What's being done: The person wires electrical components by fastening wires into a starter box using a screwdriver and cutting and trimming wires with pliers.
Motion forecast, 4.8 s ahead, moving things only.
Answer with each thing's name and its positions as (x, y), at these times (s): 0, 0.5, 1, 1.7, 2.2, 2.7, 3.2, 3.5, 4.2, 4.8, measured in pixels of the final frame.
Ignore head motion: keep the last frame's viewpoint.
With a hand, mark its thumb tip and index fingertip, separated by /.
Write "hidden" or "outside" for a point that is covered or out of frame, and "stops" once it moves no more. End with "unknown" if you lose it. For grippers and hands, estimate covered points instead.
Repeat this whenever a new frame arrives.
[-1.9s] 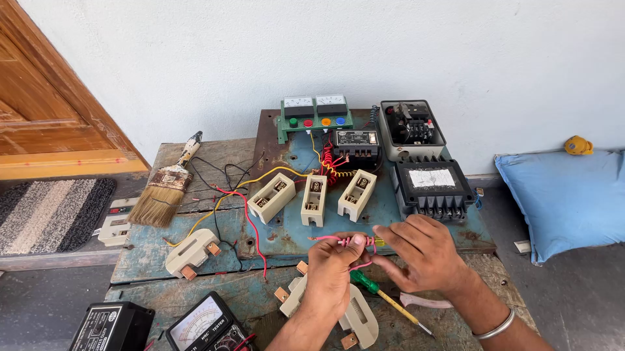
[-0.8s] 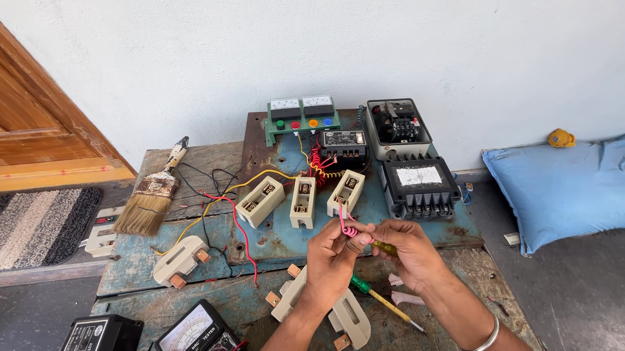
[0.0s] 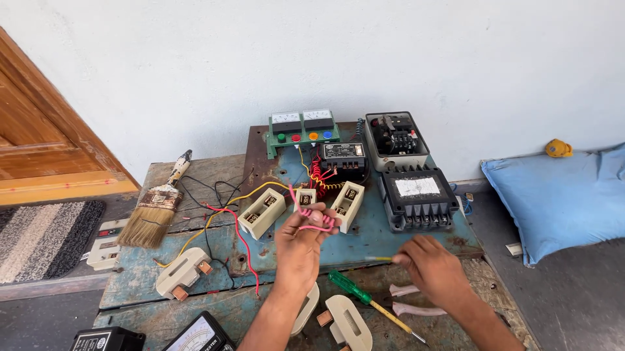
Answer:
coiled pink wire: (316, 216) (377, 242) (403, 203) (386, 163) (390, 165) (394, 165) (395, 168) (394, 167) (391, 171) (390, 170)
small yellow tester screwdriver: (393, 259) (392, 272) stops
left hand: (316, 216)/(323, 209) (382, 248)/(383, 253) (398, 218)/(390, 227) (378, 164)/(376, 165) (377, 154)/(378, 155) (383, 154)/(382, 160) (384, 157)/(384, 163) (389, 156)/(382, 158) (389, 152)/(388, 153) (383, 152)/(383, 153)
right hand: (395, 257)/(404, 256) (402, 233)/(387, 228) (428, 182)/(425, 181) (400, 161)/(399, 154) (400, 172)/(399, 170) (400, 165)/(396, 158) (395, 170)/(396, 165) (398, 169)/(394, 160) (434, 162)/(427, 157) (397, 174)/(393, 170)

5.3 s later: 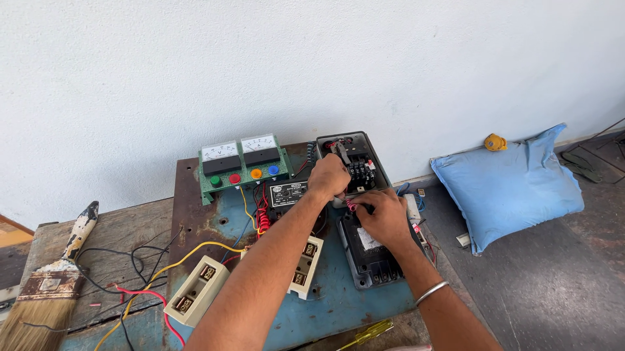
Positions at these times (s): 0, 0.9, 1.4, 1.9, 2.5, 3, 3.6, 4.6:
small yellow tester screwdriver: (368, 333) (368, 333) (368, 333) (368, 333) (397, 299) (387, 156) (373, 182) (369, 189)
right hand: (358, 209)/(355, 204) (376, 197)/(383, 195) (374, 203)/(376, 201) (387, 325)/(387, 321) (400, 322)/(394, 315) (383, 155)/(385, 149) (373, 183)/(378, 174) (368, 194)/(378, 193)

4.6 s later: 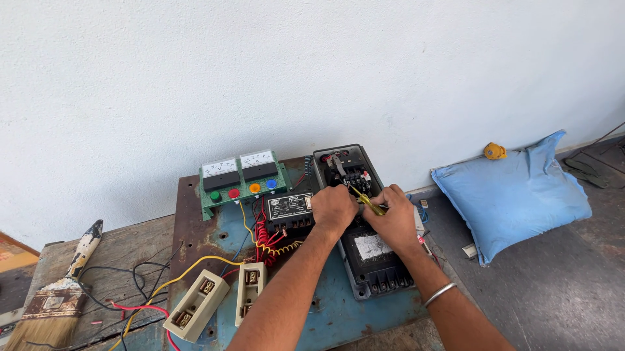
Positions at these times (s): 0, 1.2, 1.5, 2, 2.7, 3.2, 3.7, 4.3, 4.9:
small yellow tester screwdriver: (368, 202) (363, 199) (364, 199) (370, 198) (380, 192) (410, 185) outside stops
pink-handled pliers: outside outside outside outside outside outside outside outside (420, 193)
left hand: (350, 198)/(344, 208) (348, 200)/(342, 204) (348, 200)/(341, 202) (349, 201)/(343, 206) (351, 197)/(343, 210) (348, 195)/(347, 198) (354, 197)/(353, 199) (355, 201)/(353, 201) (356, 203)/(359, 200)
right hand: (367, 207)/(377, 205) (363, 204)/(368, 202) (364, 205)/(367, 202) (369, 200)/(373, 200) (377, 195)/(385, 183) (413, 185)/(412, 186) outside outside/(429, 339) (455, 188)/(438, 158)

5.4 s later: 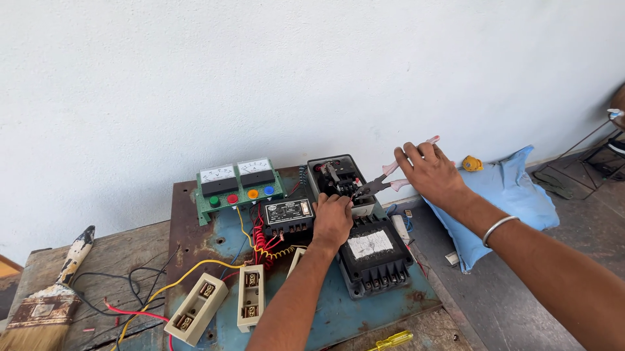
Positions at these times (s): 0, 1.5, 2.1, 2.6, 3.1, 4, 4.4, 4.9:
pink-handled pliers: (393, 177) (399, 217) (400, 214) (420, 214) (412, 202) hidden hidden hidden
right hand: (419, 169)/(400, 147) (410, 240)/(402, 221) (413, 224)/(410, 230) (424, 230)/(421, 230) (418, 211)/(424, 198) (419, 340)/(425, 341) (409, 330)/(412, 335) (411, 332)/(411, 321)

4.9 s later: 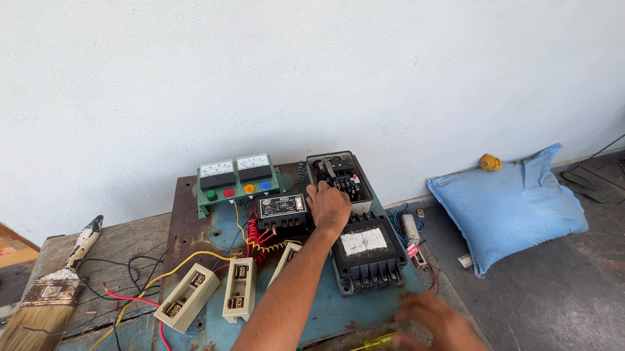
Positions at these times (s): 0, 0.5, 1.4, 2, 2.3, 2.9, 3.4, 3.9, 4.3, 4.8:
left hand: (344, 195)/(340, 208) (343, 196)/(338, 203) (341, 209)/(339, 201) (339, 214)/(338, 207) stops
right hand: (402, 333)/(404, 322) (348, 194)/(342, 190) (345, 194)/(346, 191) (346, 194)/(347, 191) (345, 194)/(346, 191) (344, 190)/(349, 184) (346, 191)/(361, 181) (346, 190)/(358, 187) (346, 187)/(358, 191) (342, 187)/(358, 193)

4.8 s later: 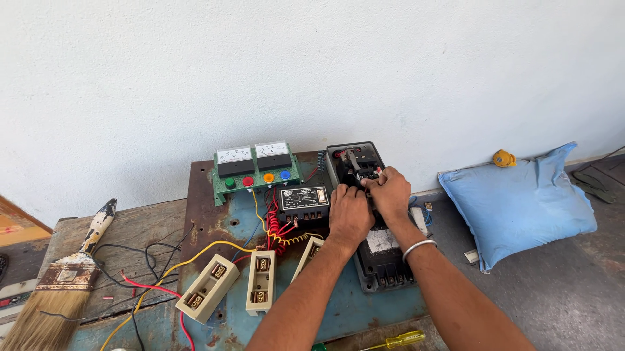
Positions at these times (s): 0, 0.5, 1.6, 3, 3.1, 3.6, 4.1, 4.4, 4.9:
coiled pink wire: hidden (367, 190) (366, 192) (365, 189) (364, 189) (359, 213) stops
green-handled screwdriver: (319, 347) (319, 347) (412, 294) (373, 140) (374, 138) (375, 136) (373, 140) (367, 142) (368, 144)
left hand: (363, 210)/(360, 201) (367, 206)/(361, 202) (367, 208)/(360, 205) (365, 208)/(358, 204) (364, 207)/(358, 204) (377, 151)/(372, 152) (375, 150)/(378, 151) (370, 150)/(376, 153) (369, 149)/(374, 158)
right hand: (364, 181)/(381, 189) (426, 327)/(425, 322) (415, 285)/(406, 269) (373, 133)/(377, 126) (371, 130)/(384, 125) (364, 127)/(381, 145) (369, 114)/(376, 100) (364, 116)/(360, 103) (360, 119)/(374, 108)

